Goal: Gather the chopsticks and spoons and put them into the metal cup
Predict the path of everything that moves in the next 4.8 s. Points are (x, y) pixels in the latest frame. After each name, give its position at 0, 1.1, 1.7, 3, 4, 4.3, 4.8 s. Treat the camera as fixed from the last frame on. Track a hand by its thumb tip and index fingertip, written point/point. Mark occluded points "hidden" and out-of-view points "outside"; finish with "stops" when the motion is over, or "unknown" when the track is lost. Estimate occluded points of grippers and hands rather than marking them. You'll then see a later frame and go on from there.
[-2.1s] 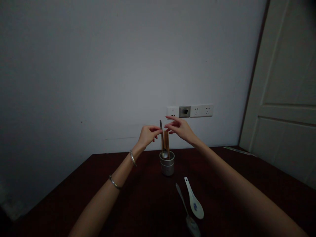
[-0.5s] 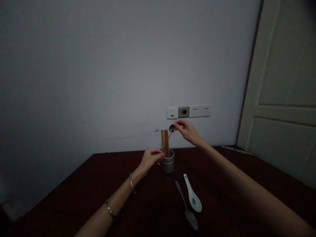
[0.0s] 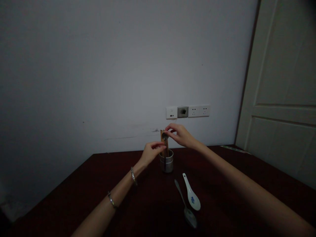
long thin metal spoon: (165, 147) (160, 140) (162, 146) stops
metal tablespoon: (185, 206) (185, 206) (185, 206) (185, 206) (185, 204) (182, 188) (172, 165)
left hand: (166, 148)/(166, 146) (159, 134)/(159, 136) (162, 144)/(162, 144) (159, 146)/(159, 149) (183, 207)/(181, 205) (180, 188)/(181, 188) (175, 165)/(173, 166)
right hand: (166, 132)/(165, 133) (169, 161)/(168, 146) (168, 162)/(166, 150) (170, 162)/(170, 148) (194, 171)/(191, 160) (194, 164)/(190, 157) (178, 149)/(175, 148)

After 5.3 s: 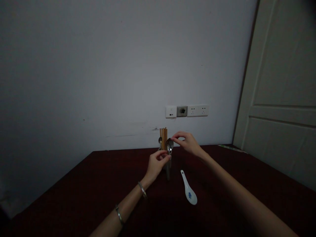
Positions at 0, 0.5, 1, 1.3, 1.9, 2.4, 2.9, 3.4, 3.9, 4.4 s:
metal tablespoon: (169, 157) (167, 136) (165, 148) stops
white ceramic soup spoon: (189, 190) (189, 190) (189, 190) (189, 190) (189, 190) (189, 190) (189, 189) (190, 188) (184, 172) (180, 150)
left hand: (169, 155)/(167, 153) (166, 152)/(158, 143) (166, 154)/(162, 146) (166, 154)/(162, 146) (165, 152)/(160, 144) (171, 148)/(170, 149) (183, 171)/(181, 175) (185, 168)/(183, 177) (178, 153)/(178, 159) (171, 157)/(171, 159)
right hand: (172, 138)/(172, 140) (171, 121)/(171, 123) (166, 138)/(166, 140) (165, 141)/(165, 141) (172, 141)/(171, 139) (191, 162)/(188, 159) (197, 170)/(193, 169) (199, 173)/(195, 171) (192, 181)/(192, 189) (187, 144)/(186, 146)

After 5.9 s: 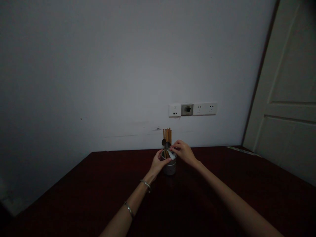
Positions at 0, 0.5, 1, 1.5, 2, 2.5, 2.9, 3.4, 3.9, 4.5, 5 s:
long thin metal spoon: (164, 147) (164, 147) (164, 147) (164, 147) (164, 147) (164, 147) (164, 147) (164, 147) (165, 148) (133, 145) (89, 160)
metal tablespoon: (168, 148) (168, 148) (168, 148) (168, 148) (168, 148) (168, 148) (168, 148) (168, 148) (168, 149) (137, 145) (95, 160)
white ceramic soup spoon: (172, 155) (172, 155) (172, 155) (172, 155) (172, 155) (172, 155) (172, 155) (172, 155) (172, 156) (140, 150) (99, 166)
metal cup: (169, 165) (169, 165) (169, 165) (169, 165) (169, 165) (169, 165) (169, 165) (169, 165) (170, 165) (139, 159) (97, 177)
bunch of wooden chopsticks: (167, 140) (167, 140) (167, 140) (167, 140) (167, 140) (167, 140) (167, 140) (167, 140) (167, 142) (133, 137) (85, 152)
left hand: (170, 159)/(165, 150) (170, 159)/(166, 150) (171, 159)/(162, 147) (156, 177)/(149, 159) (151, 180)/(144, 169) (149, 180)/(145, 171) (147, 180)/(145, 173) (165, 171)/(154, 155) (174, 165)/(167, 153) (141, 158)/(136, 150) (99, 174)/(95, 165)
right hand: (171, 149)/(170, 149) (170, 152)/(169, 151) (181, 150)/(178, 147) (189, 175)/(188, 166) (193, 185)/(193, 176) (196, 187)/(195, 178) (198, 190)/(196, 180) (199, 190)/(195, 180) (198, 190)/(195, 181) (165, 173)/(164, 165) (111, 176)/(114, 161)

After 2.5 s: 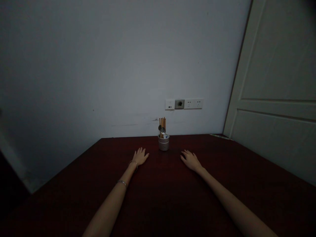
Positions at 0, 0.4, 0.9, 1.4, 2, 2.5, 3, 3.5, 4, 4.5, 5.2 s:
long thin metal spoon: (160, 132) (160, 132) (160, 132) (161, 133) (137, 129) (105, 139) (102, 142) (104, 142) (104, 143) (104, 144) (92, 121)
metal tablespoon: (163, 133) (163, 133) (163, 133) (163, 134) (140, 130) (109, 139) (106, 143) stops
white ceramic soup spoon: (166, 137) (166, 137) (166, 137) (166, 137) (143, 132) (113, 143) (110, 146) stops
metal cup: (164, 144) (164, 144) (164, 144) (164, 143) (142, 139) (112, 150) (109, 153) stops
bunch of wooden chopsticks: (162, 128) (162, 128) (162, 128) (163, 128) (138, 122) (106, 129) (100, 130) (103, 128) stops
left hand: (149, 154)/(145, 149) (147, 154)/(145, 150) (160, 145)/(152, 137) (167, 142)/(162, 135) (143, 137)/(139, 132) (113, 147)/(109, 142) (111, 150)/(106, 144) (112, 151)/(107, 145) (104, 144)/(102, 143) (104, 140)/(103, 142) (88, 114)/(89, 116)
right hand: (181, 156)/(182, 152) (183, 157)/(182, 153) (183, 158)/(182, 154) (183, 159)/(182, 154) (161, 148)/(160, 143) (121, 149)/(123, 140) (109, 157)/(111, 143) (110, 157)/(110, 146) (110, 157)/(112, 145) (110, 157)/(112, 144) (114, 154)/(115, 143)

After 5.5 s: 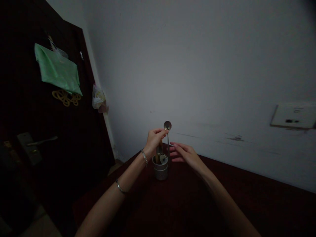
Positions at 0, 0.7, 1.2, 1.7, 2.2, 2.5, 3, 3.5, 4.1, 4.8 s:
long thin metal spoon: (168, 140) (181, 166) (178, 173) stops
white ceramic soup spoon: (163, 159) (163, 159) (164, 160) (164, 160) (162, 153) (151, 136) (124, 167) (123, 188) stops
left hand: (167, 130)/(167, 133) (165, 155)/(166, 152) (163, 156)/(163, 156) (163, 155)/(164, 155) (160, 145)/(161, 145) (146, 126)/(147, 126) (126, 157)/(125, 159) (127, 176)/(125, 177) (125, 181)/(126, 180) (145, 147)/(145, 146)
right hand: (174, 145)/(170, 144) (181, 166)/(180, 168) (177, 172)/(179, 176) (179, 173)/(180, 176) (180, 160)/(179, 163) (181, 155)/(179, 155) (180, 157)/(178, 158) (179, 161)/(176, 163) stops

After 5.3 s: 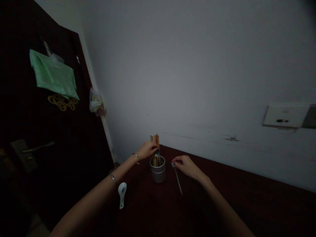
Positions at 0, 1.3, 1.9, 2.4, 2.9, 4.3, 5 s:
metal tablespoon: (157, 155) (184, 154) (181, 156) (181, 153) (179, 158) stops
wooden chopstick: hidden hidden (154, 151) (149, 148) (136, 130) (156, 173) (136, 154)
wooden chopstick: hidden hidden (155, 151) (150, 147) (138, 130) (161, 177) (171, 190)
left hand: (157, 149)/(159, 150) (157, 141)/(156, 139) (158, 146)/(159, 149) (152, 139)/(154, 139) (137, 120)/(141, 118) (156, 162)/(157, 161) (138, 148)/(137, 149)
right hand: (175, 163)/(171, 164) (183, 157)/(182, 159) (182, 157)/(180, 157) (182, 154)/(179, 152) (177, 150)/(173, 147) (160, 186)/(161, 182) (170, 201)/(171, 196)

